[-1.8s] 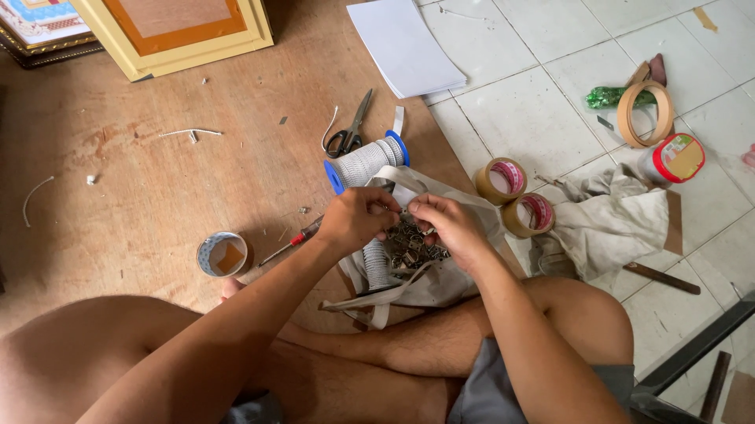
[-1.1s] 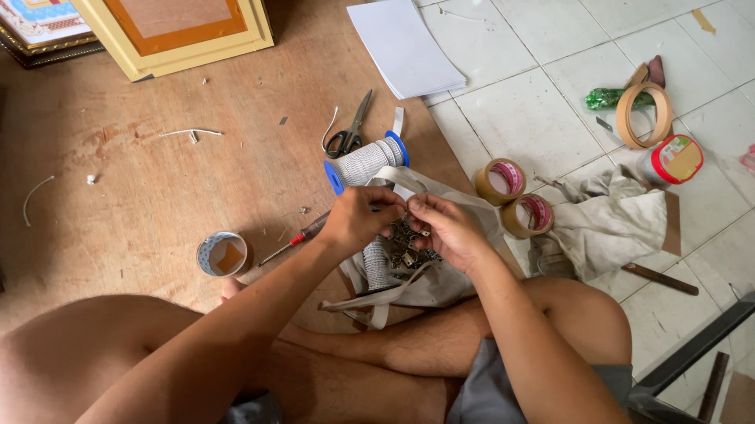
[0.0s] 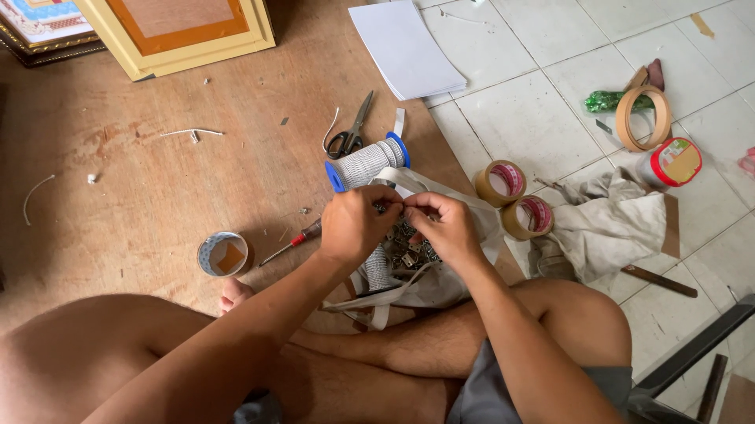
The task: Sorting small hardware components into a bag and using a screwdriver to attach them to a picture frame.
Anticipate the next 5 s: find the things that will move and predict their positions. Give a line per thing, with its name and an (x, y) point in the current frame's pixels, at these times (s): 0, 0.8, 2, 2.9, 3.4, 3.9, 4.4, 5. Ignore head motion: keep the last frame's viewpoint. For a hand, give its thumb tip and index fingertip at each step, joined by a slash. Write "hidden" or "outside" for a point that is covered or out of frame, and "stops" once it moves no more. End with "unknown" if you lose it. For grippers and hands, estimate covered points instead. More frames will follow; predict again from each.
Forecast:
left hand: (394, 210)/(397, 205) (394, 210)/(397, 203) (400, 219)/(407, 216) (403, 212)/(402, 205) (410, 210)/(407, 207) (412, 214)/(418, 209) (414, 210)/(412, 214) (401, 201)/(401, 200)
right hand: (404, 212)/(404, 204) (410, 212)/(402, 210) (408, 218)/(404, 226) (414, 208)/(408, 212) (415, 205)/(410, 206) (418, 210)/(417, 216) (421, 204)/(412, 212) (409, 214)/(405, 189)

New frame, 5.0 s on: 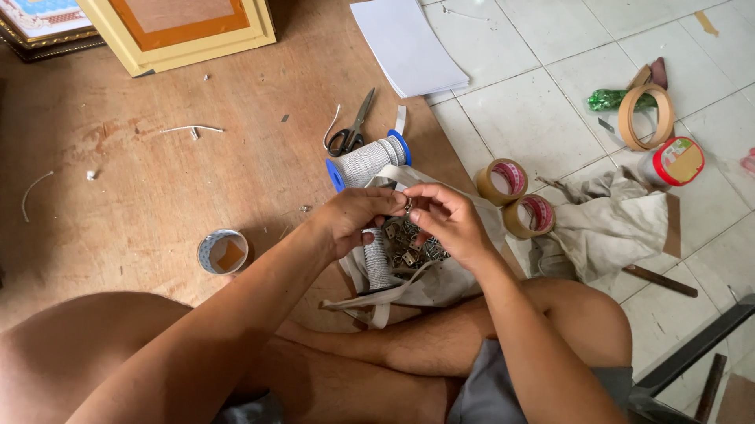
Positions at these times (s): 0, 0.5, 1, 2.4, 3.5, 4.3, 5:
left hand: (403, 200)/(403, 198) (401, 194)/(389, 184) (395, 194)/(386, 189) (402, 193)/(390, 185) (403, 203)/(399, 191) (401, 205)/(401, 197) (400, 209)/(408, 201)
right hand: (410, 213)/(406, 188) (417, 202)/(417, 193) (406, 210)/(409, 204) (402, 211)/(406, 196) (409, 210)/(414, 200) (405, 211)/(406, 197) (410, 211)/(407, 209)

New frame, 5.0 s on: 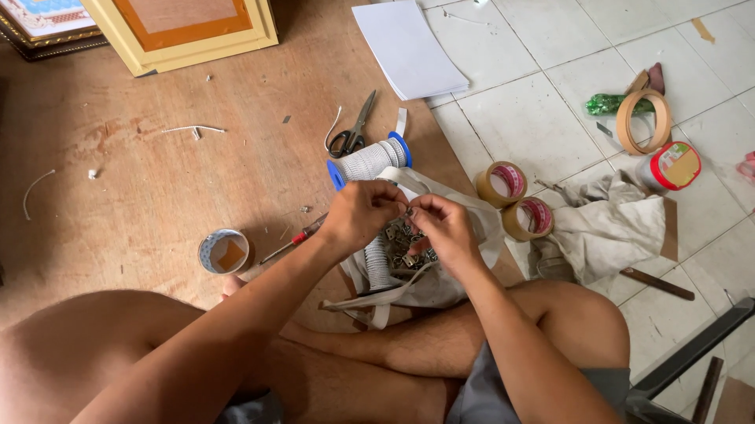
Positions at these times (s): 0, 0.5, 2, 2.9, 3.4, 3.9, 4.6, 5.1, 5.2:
left hand: (400, 210)/(408, 203) (417, 211)/(410, 203) (414, 218)/(407, 208) (401, 208)/(404, 210) (403, 208)/(409, 203) (407, 210)/(410, 208) (405, 206)/(407, 203) stops

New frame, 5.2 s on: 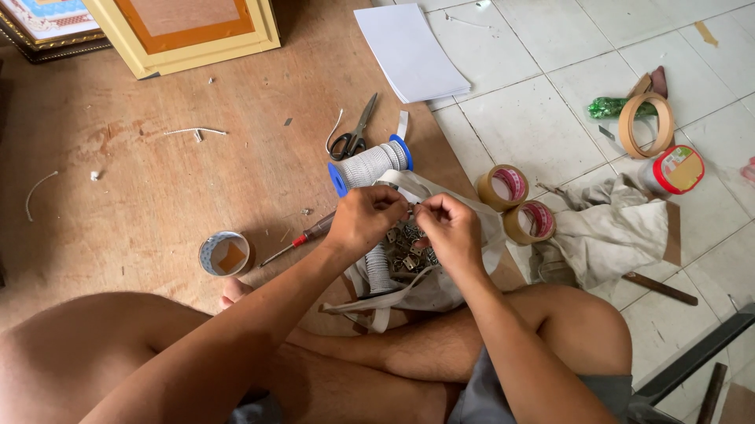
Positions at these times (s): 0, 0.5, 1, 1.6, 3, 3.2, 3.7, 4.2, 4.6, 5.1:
small metal hanger with screw: (412, 208) (418, 208) (417, 205) (390, 210) (391, 214) (396, 215) (396, 212) (397, 210) (399, 205) (400, 203)
left hand: (405, 206)/(410, 204) (410, 206)/(417, 207) (412, 210)/(413, 207) (385, 213)/(387, 205) (387, 216)/(390, 208) (391, 216)/(392, 209) (396, 213)/(393, 210) (396, 213)/(395, 205) (396, 210)/(399, 203) (398, 211)/(398, 209)
right hand: (417, 211)/(417, 215) (421, 211)/(419, 214) (421, 207)/(419, 213) (413, 233)/(409, 229) (401, 256)/(401, 249) (408, 232)/(405, 230) (398, 217)/(402, 210) (397, 216)/(402, 209) (403, 211)/(400, 206) (408, 206)/(401, 206)

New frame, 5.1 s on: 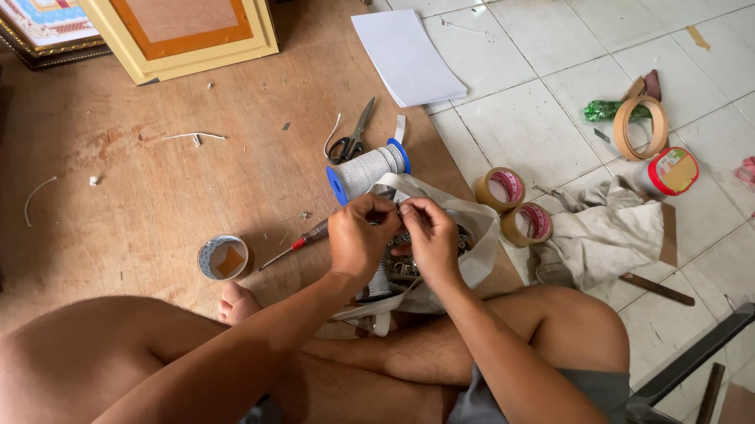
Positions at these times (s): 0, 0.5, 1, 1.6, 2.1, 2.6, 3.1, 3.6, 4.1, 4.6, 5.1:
screwdriver with red and dark handle: (300, 243) (300, 243) (300, 243) (300, 243) (305, 239) (309, 236) (372, 133) (365, 131) (367, 129) (375, 125) (368, 127)
small metal hanger with screw: (398, 206) (399, 204) (403, 205) (405, 205) (370, 178) (337, 147) (318, 134) (320, 128) (317, 126) stops
left hand: (395, 214)/(395, 212) (396, 212)/(396, 208) (403, 209)/(402, 197) (412, 213)/(411, 200) (368, 180)/(366, 168) (331, 152)/(329, 137) (311, 138)/(311, 122) (311, 132)/(312, 119) (308, 129)/(312, 115) (306, 123)/(308, 110) (307, 123)/(309, 111)
right hand: (405, 209)/(398, 208) (411, 206)/(401, 210) (411, 205)/(405, 212) (410, 208)/(400, 222) (403, 176)/(384, 189) (331, 238)/(338, 226) (428, 165)/(409, 131) (418, 159)/(402, 124) (421, 155)/(402, 120) (433, 150)/(414, 120) (429, 151)/(410, 122)

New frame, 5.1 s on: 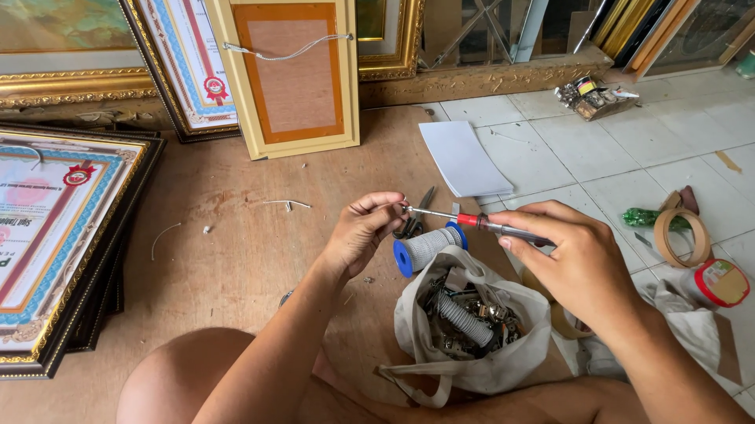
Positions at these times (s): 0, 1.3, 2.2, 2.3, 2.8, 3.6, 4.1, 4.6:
left hand: (397, 207)/(399, 198) (403, 208)/(405, 197) (393, 197)/(384, 187) (392, 198)/(381, 188) (396, 200)/(383, 187) (397, 199)/(385, 193) stops
right hand: (507, 240)/(493, 218) (507, 257)/(518, 230) (526, 244)/(509, 223) (524, 245)/(505, 224) (515, 249)/(498, 227) (516, 250)/(506, 228) (518, 248)/(507, 228) (522, 247)/(510, 227)

